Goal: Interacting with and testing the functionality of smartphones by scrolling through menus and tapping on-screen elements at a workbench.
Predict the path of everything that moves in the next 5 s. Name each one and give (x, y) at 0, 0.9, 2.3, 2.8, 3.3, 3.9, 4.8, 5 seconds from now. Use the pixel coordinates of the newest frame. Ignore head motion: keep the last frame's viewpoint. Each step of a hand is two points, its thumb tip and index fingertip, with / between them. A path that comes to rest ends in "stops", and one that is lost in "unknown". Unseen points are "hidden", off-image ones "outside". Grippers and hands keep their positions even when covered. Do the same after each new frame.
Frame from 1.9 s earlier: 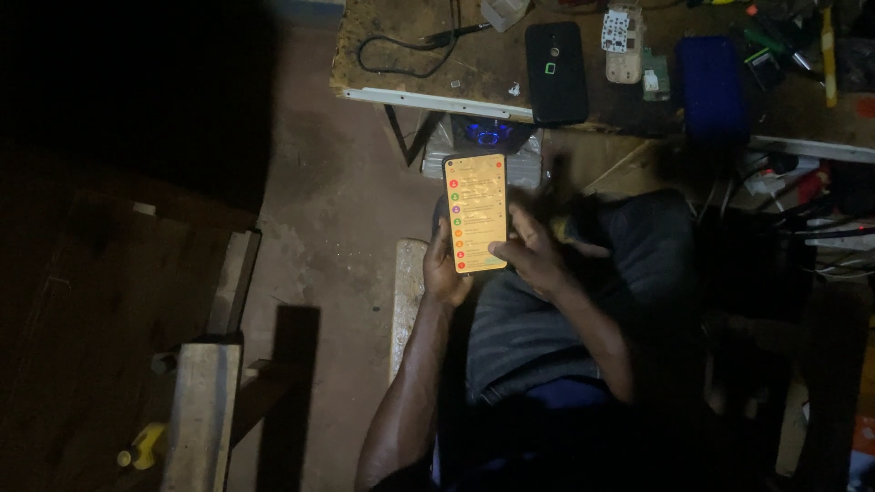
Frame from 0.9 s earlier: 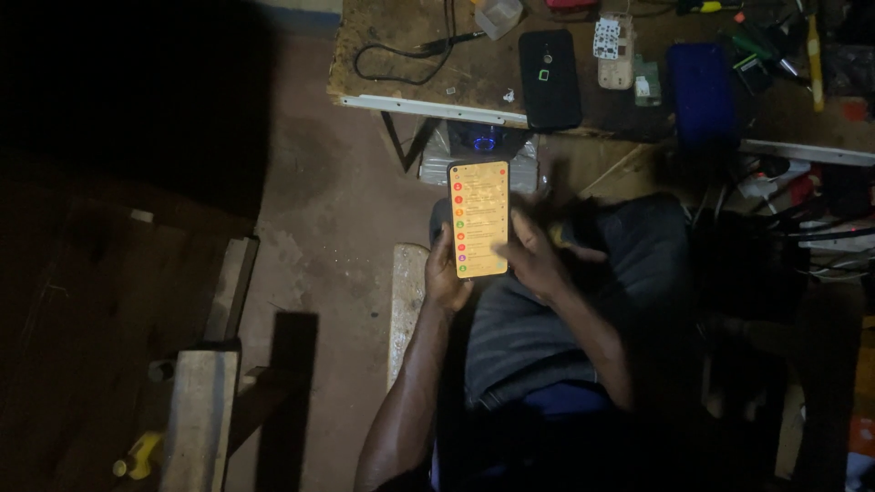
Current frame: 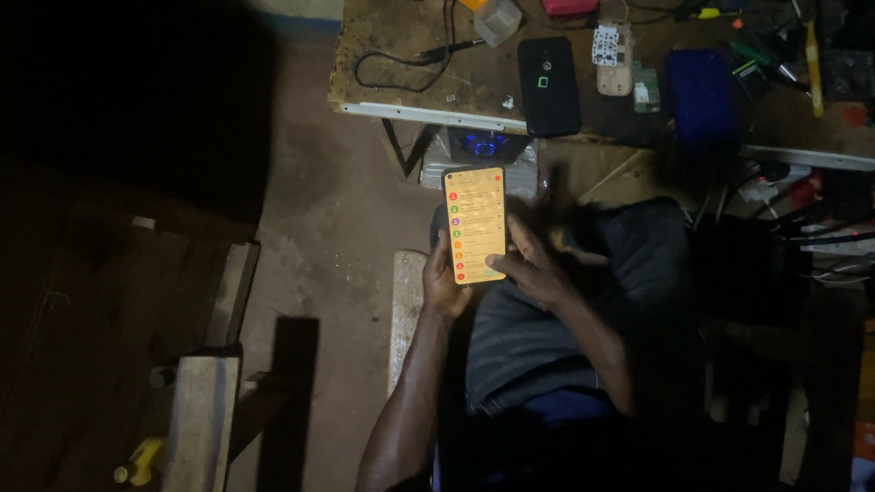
right hand: (483, 265)/(486, 209) (491, 276)/(487, 211) (479, 229)/(491, 200) (478, 268)/(493, 205) (484, 248)/(490, 203) (483, 265)/(487, 213) (476, 237)/(491, 201) (489, 234)/(489, 201)

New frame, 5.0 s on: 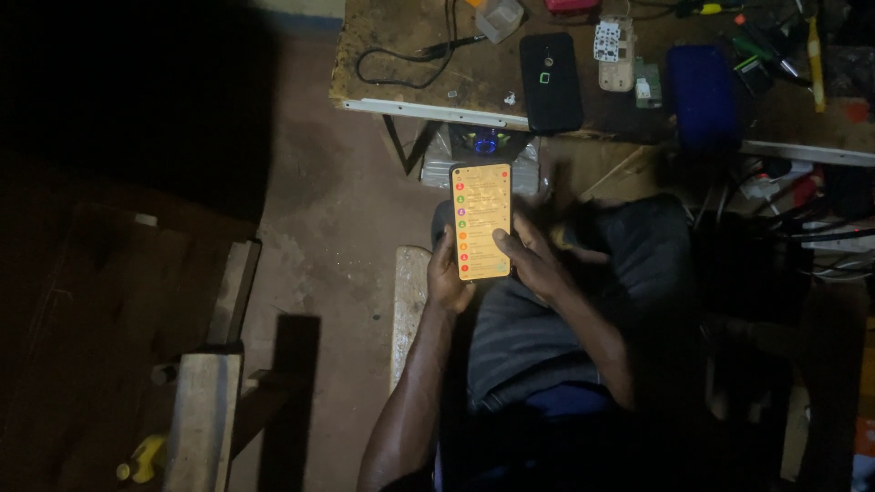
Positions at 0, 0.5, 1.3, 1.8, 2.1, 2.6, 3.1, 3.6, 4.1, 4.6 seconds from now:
right hand: (490, 231)/(490, 198) (482, 261)/(485, 211) (484, 255)/(486, 208) (481, 259)/(484, 212) (479, 258)/(485, 210) (478, 239)/(491, 201) (483, 235)/(492, 199) (491, 240)/(500, 214) (487, 242)/(488, 216) (502, 230)/(495, 212)

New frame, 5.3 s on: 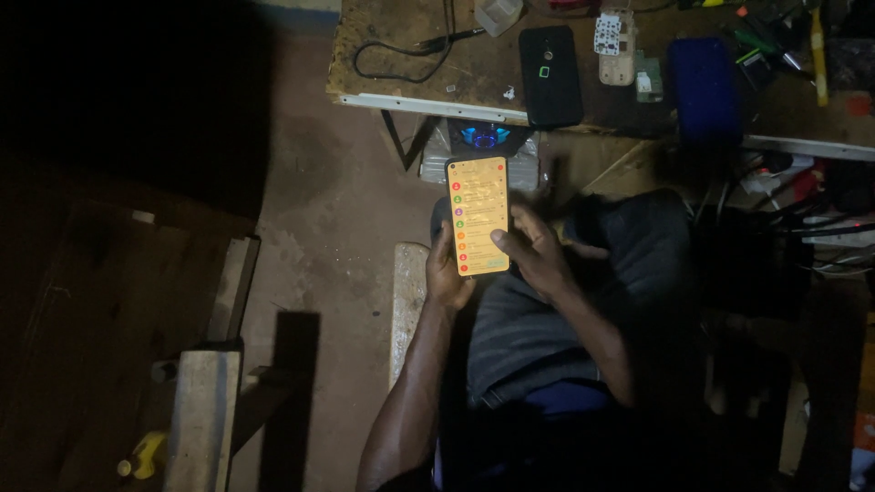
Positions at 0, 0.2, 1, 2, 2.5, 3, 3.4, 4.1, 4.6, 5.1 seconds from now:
right hand: (488, 235)/(490, 210) (493, 230)/(491, 210) (501, 228)/(492, 211) (510, 233)/(503, 220) (507, 231)/(513, 193) (487, 251)/(488, 236) (501, 236)/(501, 207) (496, 237)/(495, 207) (504, 236)/(501, 221) (497, 239)/(495, 223)

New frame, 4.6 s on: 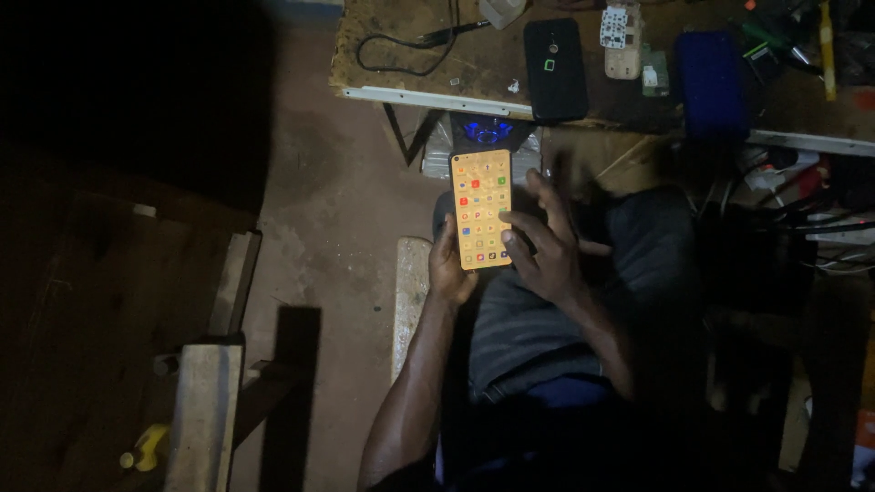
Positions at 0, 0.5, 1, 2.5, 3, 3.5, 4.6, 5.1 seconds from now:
right hand: (506, 231)/(504, 216) (499, 234)/(497, 218) (476, 255)/(476, 224) (502, 234)/(507, 200) (502, 233)/(508, 202) (500, 232)/(504, 200) (511, 227)/(501, 207) (507, 229)/(500, 212)

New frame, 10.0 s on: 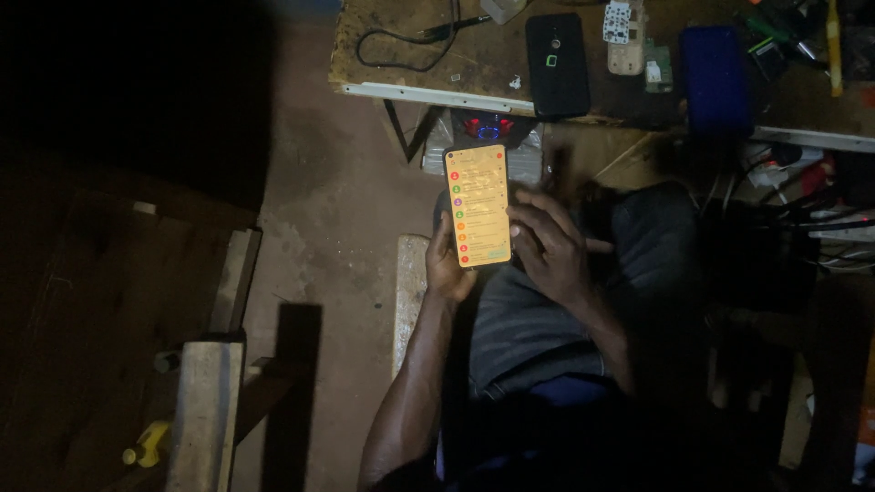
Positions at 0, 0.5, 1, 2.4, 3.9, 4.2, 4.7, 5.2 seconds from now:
right hand: (516, 224)/(508, 205) (511, 230)/(506, 205) (516, 225)/(511, 206) (500, 237)/(499, 215) (494, 245)/(490, 217) (482, 255)/(478, 218) (503, 239)/(506, 204) (502, 237)/(505, 201)

